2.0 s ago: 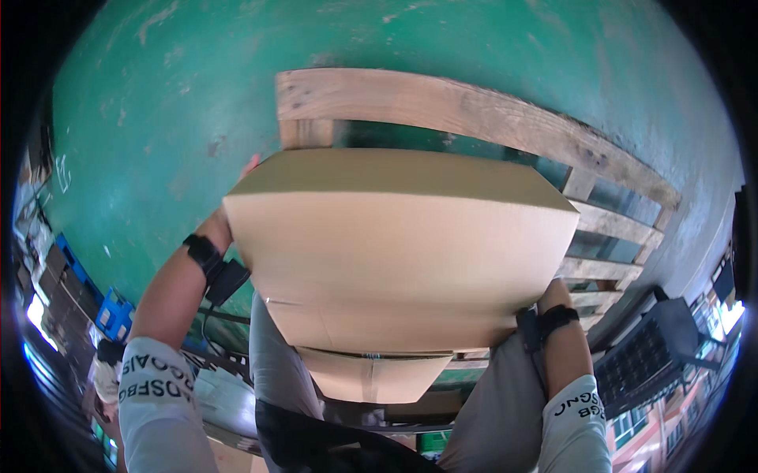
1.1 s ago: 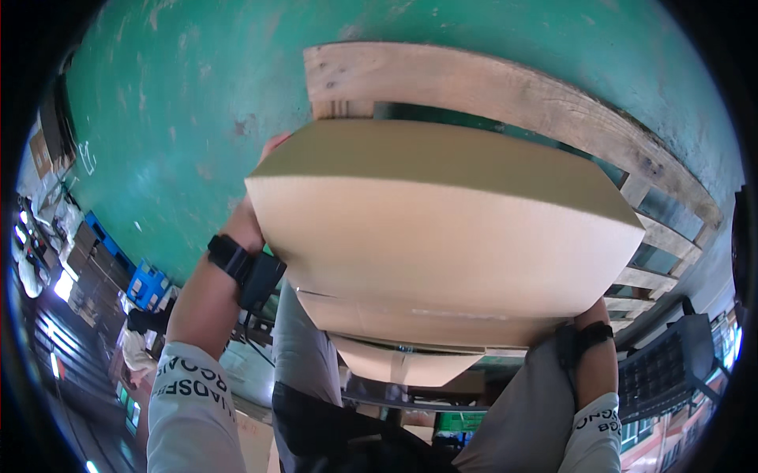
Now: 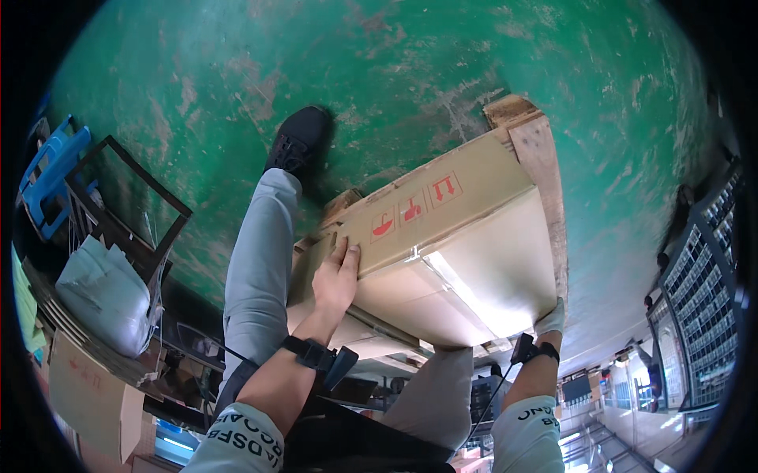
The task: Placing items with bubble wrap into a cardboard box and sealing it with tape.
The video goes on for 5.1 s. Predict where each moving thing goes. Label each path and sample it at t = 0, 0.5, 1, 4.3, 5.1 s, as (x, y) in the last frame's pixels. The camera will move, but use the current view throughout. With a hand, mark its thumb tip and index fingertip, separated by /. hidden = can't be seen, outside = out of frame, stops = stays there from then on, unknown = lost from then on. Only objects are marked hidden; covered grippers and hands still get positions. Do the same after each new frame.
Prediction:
taped cardboard box with red symbols: (450, 246) (447, 250) (464, 262) stops
taped cardboard box: (361, 331) (361, 331) (361, 331) (311, 273) (327, 312)
left hand: (351, 247)/(340, 241) (350, 245)/(340, 239) (403, 379)/(409, 345) (350, 261)/(312, 217) (344, 253)/(310, 220)
right hand: (557, 295)/(546, 289) (551, 300)/(540, 294) (434, 363)/(437, 356) (301, 319)/(301, 310) (400, 337)/(398, 322)

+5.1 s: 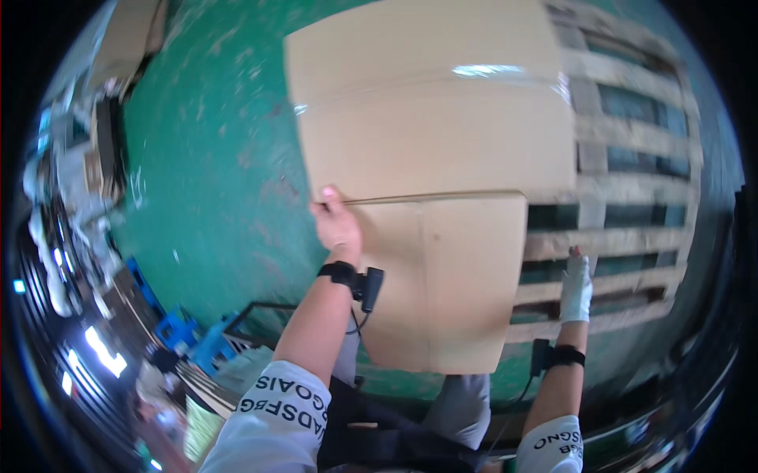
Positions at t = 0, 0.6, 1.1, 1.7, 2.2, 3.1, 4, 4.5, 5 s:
taped cardboard box: (438, 284) (455, 271) (450, 267) (450, 262) (416, 287) stops
open empty cardboard box: hidden (227, 453) (227, 453) (227, 453) hidden hidden outside outside outside
left hand: (324, 186)/(314, 200) (376, 275)/(368, 276) (376, 281)/(367, 278) (399, 262)/(348, 281) (324, 322)/(326, 310) unknown
right hand: (568, 257)/(558, 248) (575, 223)/(565, 222) (572, 226)/(570, 231) (503, 235)/(543, 243) (554, 410)/(551, 407) (552, 448)/(553, 438) outside outside outside

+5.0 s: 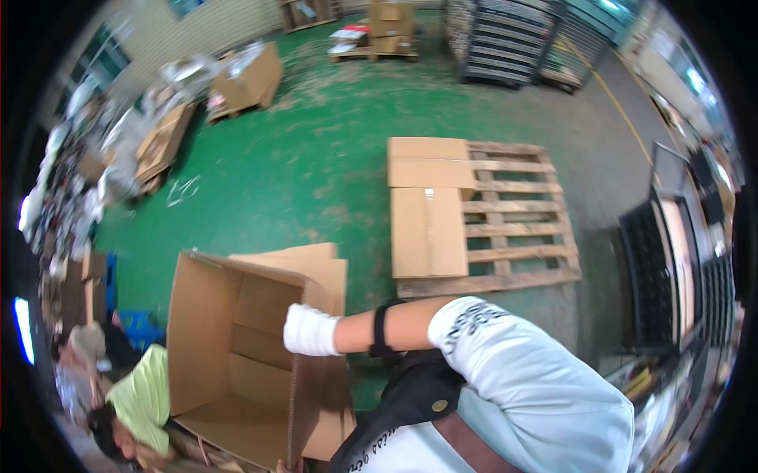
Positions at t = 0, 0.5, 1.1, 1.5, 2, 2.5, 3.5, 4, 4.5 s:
open empty cardboard box: (246, 355) (551, 237) (556, 176) (535, 168) stops
left hand: (276, 453)/(274, 449) (426, 331)/(423, 321) (491, 335)/(485, 337) (462, 341)/(456, 347) (491, 299)/(488, 304) (445, 301)/(442, 302) (350, 336)/(341, 343) (322, 187)/(321, 195) (411, 129)/(408, 133)
right hand: (312, 336)/(313, 333) (568, 286)/(572, 281) (576, 204)/(578, 203) (542, 222)/(538, 221) (569, 319)/(566, 321) (560, 248)/(560, 251) (461, 219)/(465, 225) (459, 150)/(459, 155) (429, 202)/(425, 204)

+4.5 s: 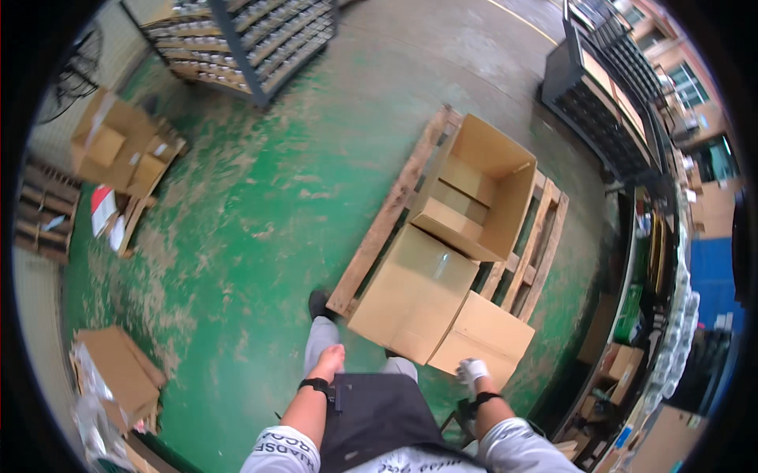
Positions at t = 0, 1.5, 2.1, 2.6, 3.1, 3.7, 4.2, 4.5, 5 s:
taped cardboard box: (486, 341) (486, 341) (486, 341) (484, 336) (485, 329) (482, 321) (477, 321) (486, 317) (482, 317)
left hand: (347, 342)/(351, 346) (336, 311)/(339, 321) (403, 356)/(399, 362) (400, 357)/(409, 355) (416, 353)/(424, 346) (423, 337)/(430, 331) (406, 336)/(415, 330) (396, 338)/(407, 328) (400, 342)/(408, 335)
right hand: (462, 365)/(459, 367) (412, 369)/(409, 369) (480, 422)/(473, 420) (462, 381)/(459, 383) (461, 372)/(463, 372) (466, 362)/(470, 361) (490, 375)/(486, 369) (519, 303)/(526, 295) (501, 284)/(509, 281)

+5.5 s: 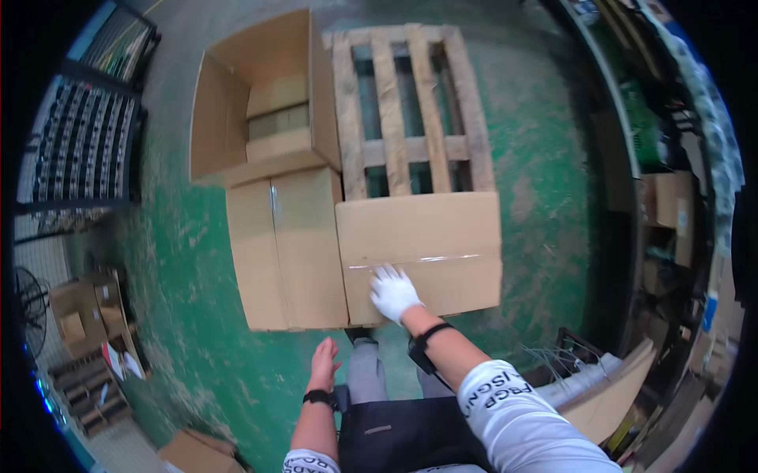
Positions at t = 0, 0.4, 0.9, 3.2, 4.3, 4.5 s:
left hand: (329, 340)/(331, 340) (286, 386)/(287, 384) (299, 330)/(299, 330) (565, 55)/(561, 62) (604, 57)/(599, 52) (642, 76)/(637, 76)
right hand: (374, 293)/(374, 277) (572, 363)/(567, 365) (587, 323)/(580, 326) outside (463, 4)/(462, 12) (599, 55)/(588, 64)

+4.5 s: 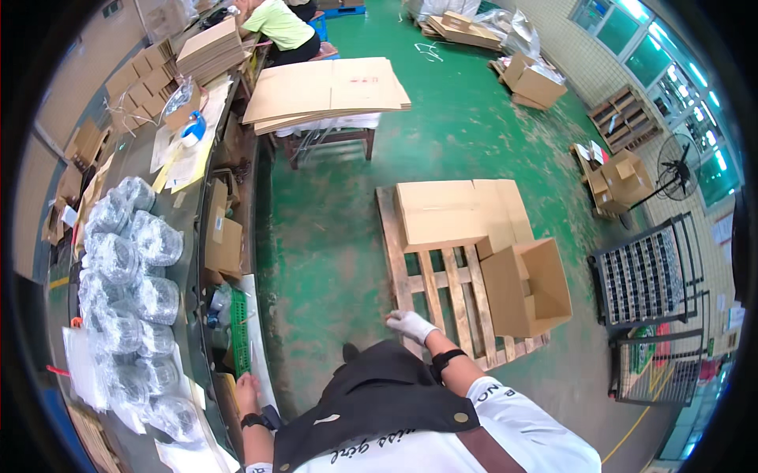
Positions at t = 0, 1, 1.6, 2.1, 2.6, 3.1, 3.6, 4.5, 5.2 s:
taped cardboard box with red symbols: (502, 213) (502, 213) (502, 213) (502, 213) (502, 213) (502, 213) (505, 221) (512, 225) (504, 225)
left hand: (249, 375)/(255, 375) (304, 163)/(306, 167) (345, 97)/(340, 97) (373, 103)/(368, 105) (491, 117)/(486, 121) (496, 169)/(489, 169) (499, 192)/(491, 195) (497, 193)/(491, 197) (484, 173)/(479, 172)
right hand: (389, 322)/(388, 319) (431, 181)/(430, 186) (422, 179)/(422, 186) (471, 179)/(471, 188) (501, 179)/(497, 179) (465, 169)/(460, 169) (464, 178)/(460, 187) (446, 180)/(449, 180) (421, 156)/(416, 156)

